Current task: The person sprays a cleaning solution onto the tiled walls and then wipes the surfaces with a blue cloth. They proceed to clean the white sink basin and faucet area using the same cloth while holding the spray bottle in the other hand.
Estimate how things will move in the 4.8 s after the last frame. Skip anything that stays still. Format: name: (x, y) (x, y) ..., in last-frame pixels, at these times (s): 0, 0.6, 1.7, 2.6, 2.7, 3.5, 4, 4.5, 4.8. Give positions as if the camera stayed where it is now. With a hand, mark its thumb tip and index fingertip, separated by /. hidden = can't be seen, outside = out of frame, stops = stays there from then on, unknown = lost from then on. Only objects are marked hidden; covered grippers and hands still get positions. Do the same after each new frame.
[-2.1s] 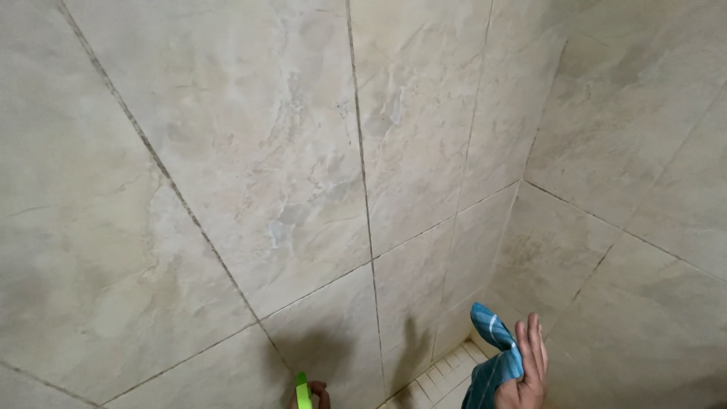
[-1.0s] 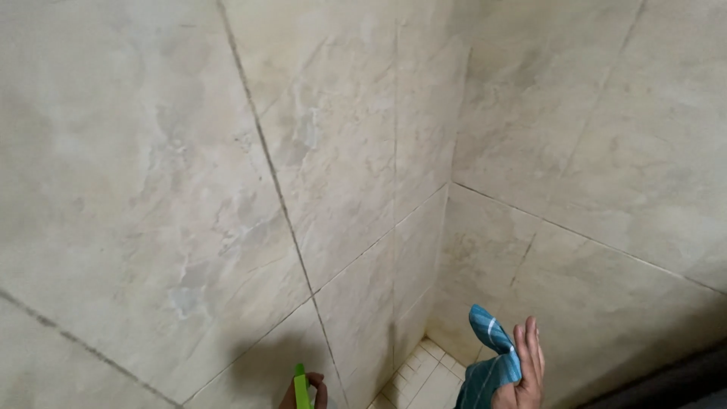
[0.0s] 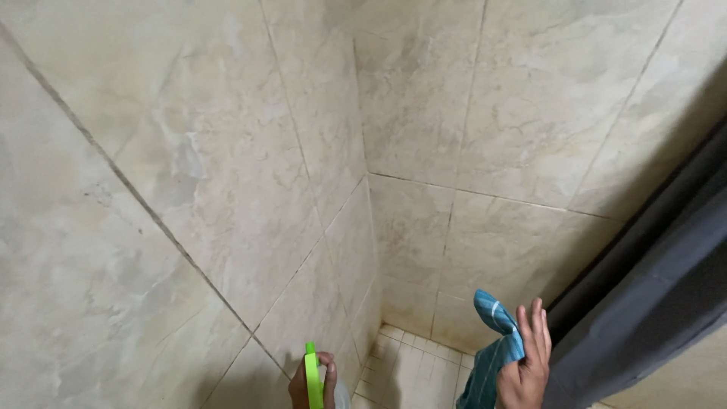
spray bottle with green trigger: (316, 391) (328, 355) (341, 269) (343, 271) (345, 271) (367, 266) (432, 263) (528, 277) (592, 309)
blue checked cloth: (495, 357) (488, 342) (470, 306) (476, 302) (477, 305) (491, 313) (577, 353) (695, 404) outside
left hand: (329, 364)/(326, 361) (343, 327)/(339, 326) (353, 254)/(346, 252) (356, 256)/(349, 255) (357, 257)/(350, 256) (382, 252)/(375, 250) (446, 254)/(441, 250) (549, 270)/(543, 266) (621, 308)/(613, 302)
right hand: (510, 336)/(521, 308) (512, 323)/(513, 286) (490, 259)/(478, 226) (501, 263)/(489, 230) (502, 264)/(490, 231) (533, 279)/(525, 245) (626, 321)/(630, 279) outside outside

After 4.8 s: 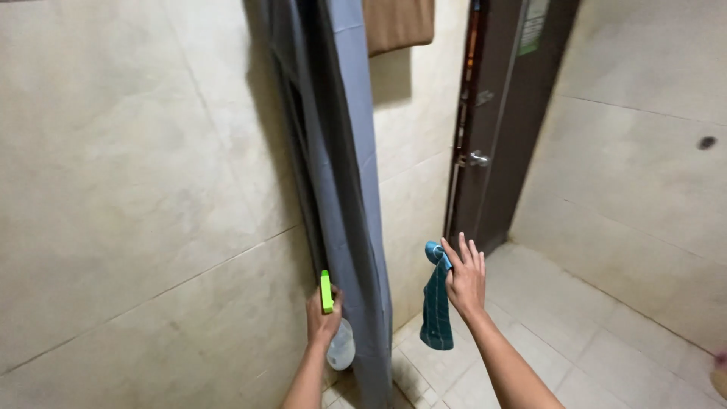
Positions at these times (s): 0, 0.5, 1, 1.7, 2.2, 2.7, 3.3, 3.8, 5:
spray bottle with green trigger: (328, 309) (373, 286) (402, 284) (422, 283) (439, 276) (479, 251) (516, 226) (538, 191) (562, 167)
blue checked cloth: (436, 298) (479, 308) (491, 326) (525, 339) (524, 334) (582, 305) (603, 271) (610, 225) (624, 193)
left hand: (340, 293)/(334, 292) (390, 276)/(386, 274) (419, 276)/(415, 273) (439, 279)/(436, 274) (455, 271)/(452, 268) (495, 245)/(491, 242) (531, 220)/(527, 217) (552, 186)/(550, 184) (576, 163)/(574, 161)
right hand: (455, 270)/(443, 239) (503, 285)/(496, 250) (533, 314)/(531, 278) (562, 333)/(565, 295) (577, 327)/(583, 289) (620, 293)/(626, 258) (643, 259)/(649, 229) (647, 221)/(658, 194) (659, 190)/(672, 166)

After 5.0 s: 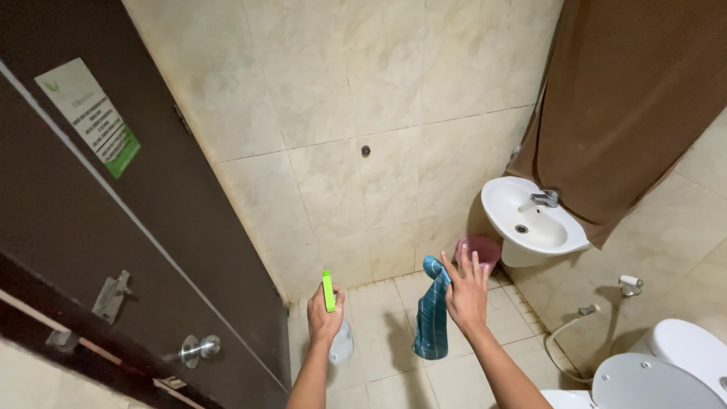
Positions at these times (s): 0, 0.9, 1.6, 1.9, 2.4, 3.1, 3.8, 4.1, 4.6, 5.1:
spray bottle with green trigger: (331, 308) (342, 234) (332, 204) (324, 179) (326, 155) (358, 134) (389, 128) (403, 122) (425, 112) (456, 109)
blue checked cloth: (432, 310) (431, 219) (414, 210) (407, 187) (393, 161) (427, 149) (447, 147) (465, 146) (476, 132) (492, 146)
left hand: (341, 292)/(336, 289) (349, 222)/(343, 220) (338, 192)/(334, 192) (330, 168)/(327, 167) (333, 145)/(330, 144) (367, 126)/(364, 125) (397, 120)/(395, 120) (411, 114)/(408, 114) (435, 106)/(433, 106) (467, 105)/(466, 106)
right hand: (454, 283)/(442, 251) (439, 202)/(428, 178) (424, 179)/(415, 158) (417, 164)/(410, 142) (413, 146)/(406, 125) (435, 127)/(431, 107) (465, 126)/(461, 105) (480, 123)/(477, 101) (501, 121)/(503, 97) (522, 139)/(532, 113)

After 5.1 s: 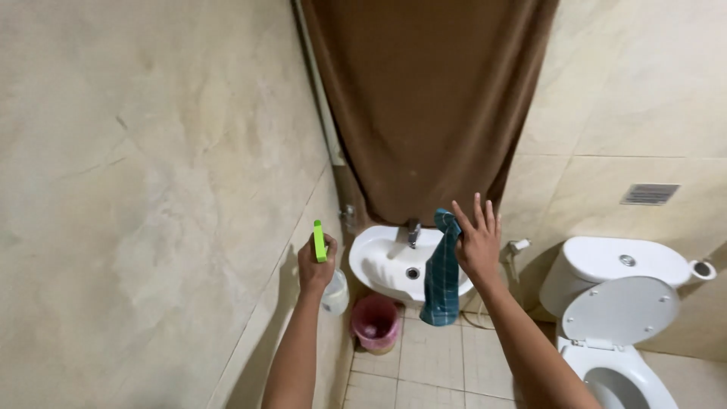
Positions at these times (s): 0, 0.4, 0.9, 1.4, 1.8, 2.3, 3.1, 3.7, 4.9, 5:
spray bottle with green trigger: (321, 258) (352, 249) (367, 246) (380, 251) (380, 250) (383, 246) (410, 284) (411, 302) (420, 300) (421, 301)
blue checked cloth: (442, 272) (490, 278) (485, 265) (504, 262) (503, 255) (494, 260) (496, 269) (499, 298) (475, 270) (475, 268)
left hand: (334, 241)/(331, 242) (366, 232)/(361, 234) (381, 232)/(376, 230) (389, 236)/(384, 235) (392, 234)/(388, 234) (396, 235)/(391, 234) (423, 276)/(420, 276) (425, 294)/(421, 292) (431, 288)/(425, 295) (432, 288)/(427, 299)
right hand: (465, 237)/(454, 202) (500, 239)/(493, 201) (515, 234)/(508, 198) (522, 230)/(512, 196) (522, 232)/(512, 198) (523, 236)/(516, 202) (524, 263)/(521, 229) (520, 292)/(517, 258) (488, 269)/(484, 246) (488, 269)/(483, 247)

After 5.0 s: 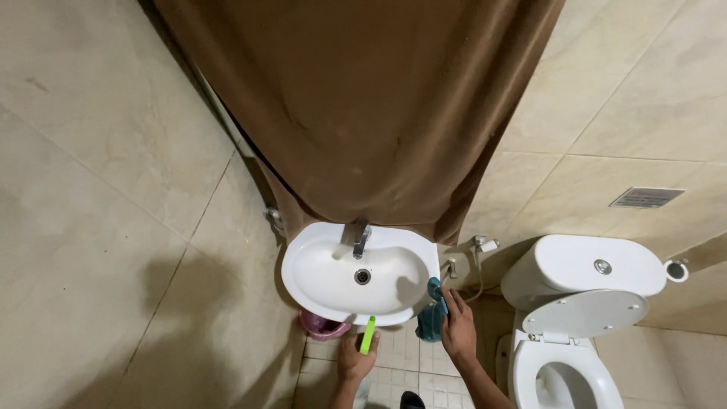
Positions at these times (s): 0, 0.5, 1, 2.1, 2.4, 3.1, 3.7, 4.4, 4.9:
spray bottle with green trigger: (365, 349) (368, 348) (359, 348) (349, 347) (346, 345) (353, 347) (353, 347) (360, 342) (357, 339)
blue checked cloth: (433, 312) (417, 315) (394, 311) (416, 299) (412, 300) (413, 302) (410, 302) (396, 310) (412, 300)
left hand: (379, 333)/(373, 343) (382, 335)/(377, 345) (374, 335)/(368, 339) (363, 330)/(357, 338) (358, 328)/(354, 338) (362, 331)/(356, 341) (363, 330)/(358, 342) (371, 322)/(365, 328) (367, 322)/(362, 331)
right hand: (448, 315)/(444, 285) (427, 317)/(421, 291) (400, 327)/(390, 305) (415, 315)/(409, 290) (412, 318)/(405, 292) (413, 315)/(406, 291) (410, 316)/(405, 291) (397, 322)/(389, 298) (410, 307)/(409, 284)

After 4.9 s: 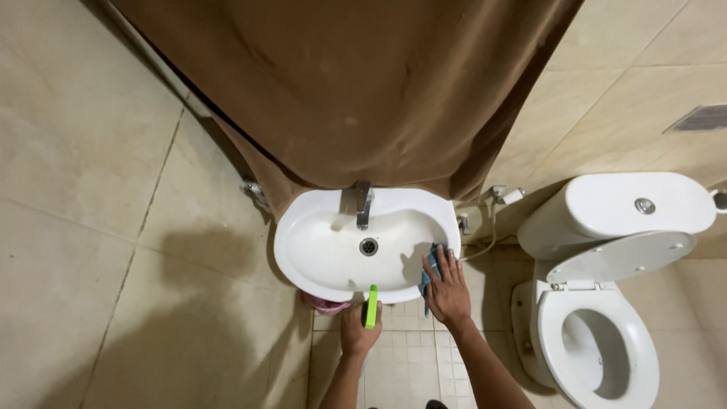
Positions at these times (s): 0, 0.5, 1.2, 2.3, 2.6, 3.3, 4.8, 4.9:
spray bottle with green trigger: (370, 324) (373, 321) (363, 324) (359, 328) (361, 329) (361, 338) stops
blue checked cloth: (431, 273) (409, 284) (416, 278) (416, 277) (391, 295) (431, 271) (412, 286) (406, 290)
left hand: (379, 304)/(375, 313) (383, 300)/(376, 308) (375, 303)/(369, 309) (374, 304)/(366, 310) (375, 304)/(369, 310) (375, 312)/(367, 320) (378, 312)/(370, 329) (379, 312)/(371, 323)
right hand: (428, 281)/(424, 254) (408, 295)/(401, 270) (414, 290)/(410, 265) (415, 288)/(413, 263) (388, 309)/(381, 281) (430, 280)/(426, 256) (414, 292)/(417, 267) (403, 302)/(406, 276)

